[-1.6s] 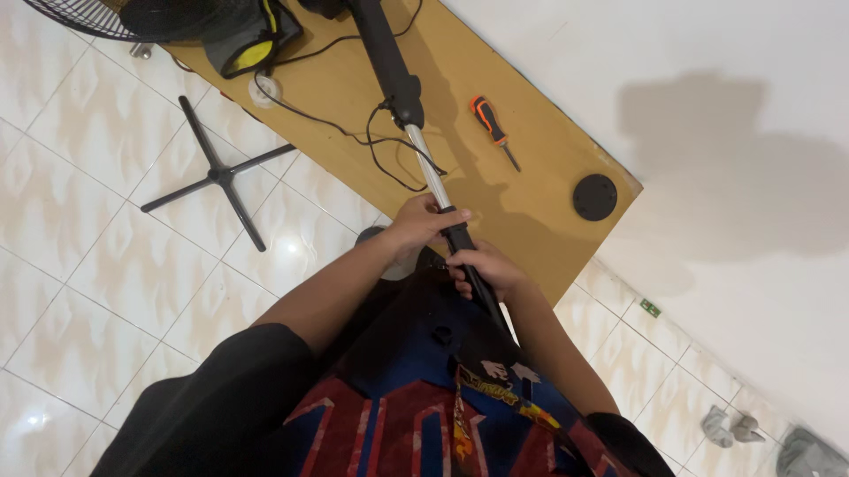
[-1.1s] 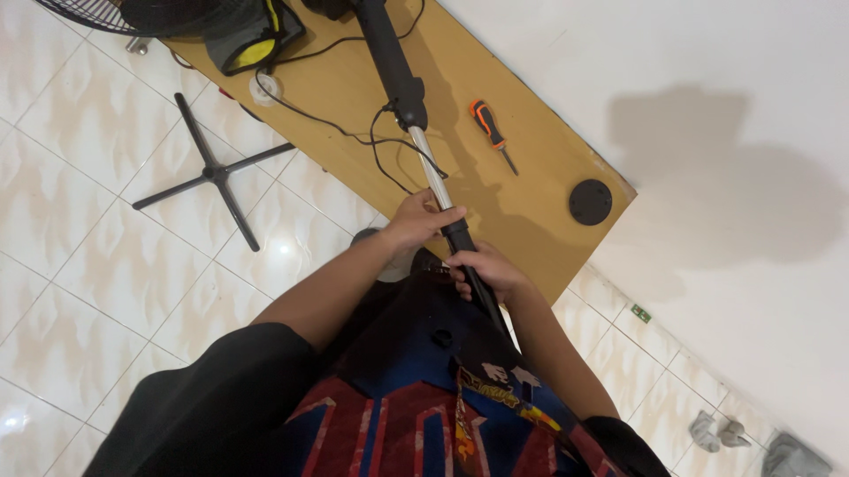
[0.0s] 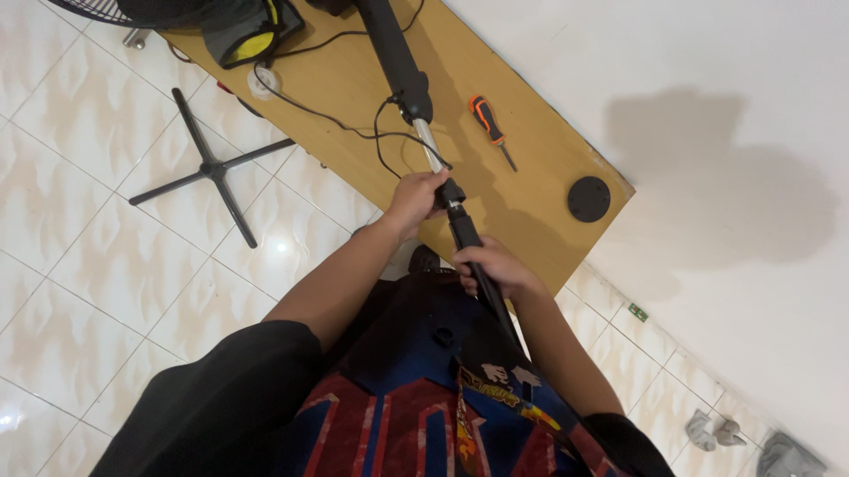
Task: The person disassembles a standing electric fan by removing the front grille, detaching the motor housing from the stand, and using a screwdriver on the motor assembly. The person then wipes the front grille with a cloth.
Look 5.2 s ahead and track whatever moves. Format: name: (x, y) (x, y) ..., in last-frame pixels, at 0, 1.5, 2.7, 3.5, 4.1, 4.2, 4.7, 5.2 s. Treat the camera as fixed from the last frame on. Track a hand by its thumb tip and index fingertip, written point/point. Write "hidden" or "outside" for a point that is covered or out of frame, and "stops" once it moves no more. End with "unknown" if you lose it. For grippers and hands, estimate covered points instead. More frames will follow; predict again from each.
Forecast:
left hand: (444, 168)/(450, 186) (456, 162)/(461, 180) (454, 155)/(453, 164) (454, 152)/(453, 162) (449, 155)/(458, 163) (453, 180)/(456, 185) (450, 144)/(448, 153) (451, 143)/(450, 149)
right hand: (457, 257)/(457, 255) (468, 251)/(471, 261) (466, 266)/(481, 258) (467, 263)/(483, 254) (457, 261)/(465, 261) (455, 260)/(465, 259) (458, 265)/(457, 259) (455, 262)/(456, 255)

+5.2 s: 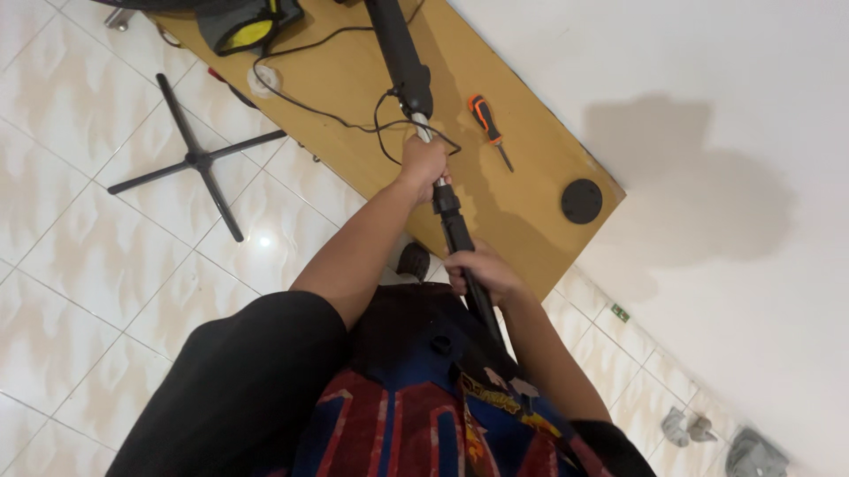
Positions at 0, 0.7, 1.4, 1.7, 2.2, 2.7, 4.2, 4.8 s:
left hand: (444, 139)/(442, 145) (441, 131)/(441, 140) (443, 184)/(447, 164) (434, 161)/(442, 171) (433, 164)/(442, 172) (439, 186)/(448, 188) (427, 221)/(425, 213) (445, 220)/(458, 207)
right hand: (448, 261)/(448, 253) (446, 257)/(452, 257) (446, 258)/(464, 214) (444, 267)/(467, 217) (449, 277)/(460, 210) (446, 266)/(459, 233) (454, 253)/(461, 245) (457, 243)/(456, 244)

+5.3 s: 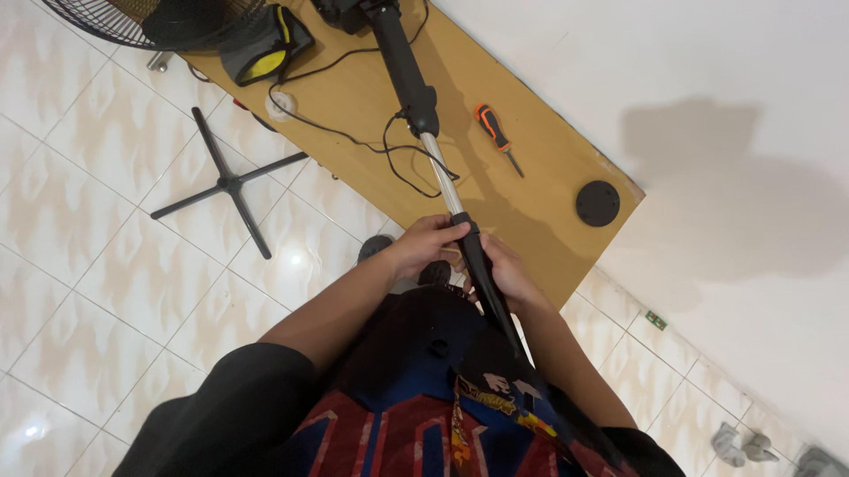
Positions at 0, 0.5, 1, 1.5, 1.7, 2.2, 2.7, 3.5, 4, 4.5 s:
left hand: (467, 222)/(473, 233) (460, 219)/(462, 231) (469, 225)/(448, 226) (453, 234)/(461, 224) (438, 196)/(445, 211) (447, 182)/(448, 196) (447, 184)/(447, 201) (446, 189)/(447, 201) (447, 186)/(452, 200) (480, 215)/(477, 190)
right hand: (485, 231)/(463, 246) (481, 223)/(453, 232) (452, 244)/(457, 240) (468, 221)/(447, 232) (466, 220)/(447, 232) (472, 218)/(446, 231) (471, 211)/(444, 228) (449, 226)/(458, 234) (478, 212)/(451, 236) (461, 265)/(465, 258)

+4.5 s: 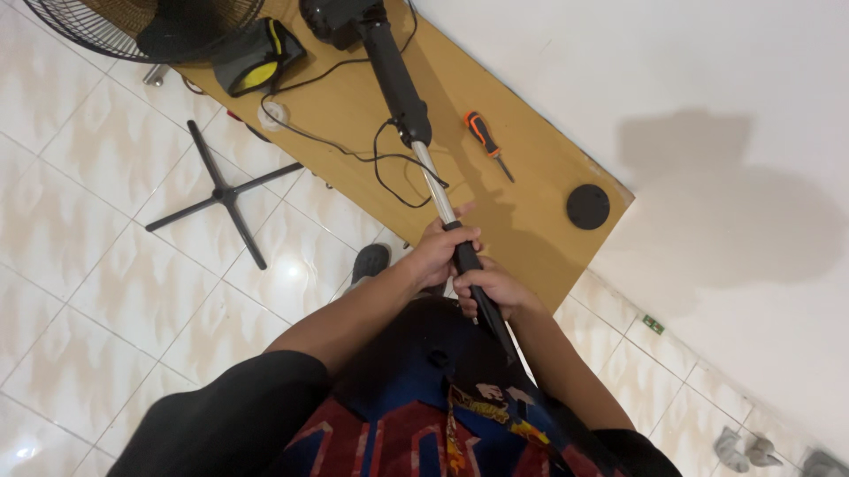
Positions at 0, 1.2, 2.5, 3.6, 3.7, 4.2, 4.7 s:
black fan stand pole with motor: (427, 163) (432, 159) (420, 163) (416, 141) (417, 145) (384, 196) (406, 273)
left hand: (476, 229)/(473, 204) (488, 217)/(473, 229) (443, 199)/(455, 209) (451, 140)/(425, 137) (457, 143)/(429, 145) (439, 205)/(406, 218) (420, 315)/(403, 320)
right hand: (458, 280)/(462, 273) (462, 295)/(463, 287) (456, 291)/(460, 285) (453, 280)/(466, 264) (449, 276)/(466, 258) (408, 317)/(417, 279) (498, 313)/(509, 167)

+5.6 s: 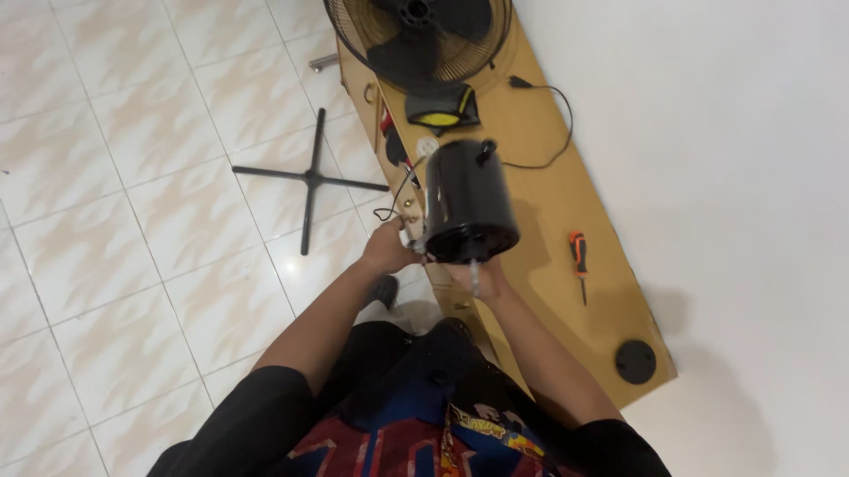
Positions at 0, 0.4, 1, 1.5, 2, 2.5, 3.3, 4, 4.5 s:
black fan stand pole with motor: (440, 246) (443, 257) (442, 267) (404, 276) (410, 287) (376, 274) (349, 263) (350, 277) (352, 283)
orange and black screwdriver: (580, 264) (580, 264) (580, 264) (580, 264) (580, 264) (565, 284) (560, 297) (556, 298) (515, 304)
left hand: (422, 259)/(404, 218) (424, 233)/(417, 194) (446, 275)/(436, 222) (437, 290)/(437, 249) (431, 309)/(431, 266) (401, 289)/(399, 254) (382, 284)/(381, 253) (381, 303)/(382, 272) (384, 308)/(381, 277)
right hand: (435, 260)/(436, 245) (428, 270)/(435, 247) (429, 266)/(437, 247) (463, 250)/(474, 241) (473, 255)/(490, 246) (534, 281)/(545, 272) (567, 290)/(572, 287) (558, 298)/(599, 294) (495, 300)/(509, 291)

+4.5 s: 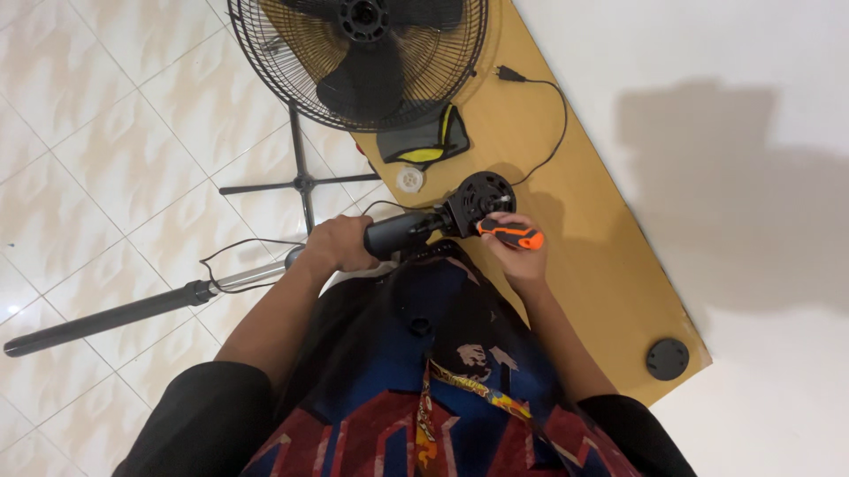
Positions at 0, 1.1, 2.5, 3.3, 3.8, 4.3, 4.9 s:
orange and black screwdriver: (505, 232) (553, 245) (551, 214) (534, 196) (525, 192) stops
right hand: (488, 234)/(501, 221) (527, 247)/(544, 236) (524, 215)/(542, 206) (510, 203)/(537, 182) (516, 206)/(531, 183) (507, 198)/(540, 187) (520, 178)/(552, 179)

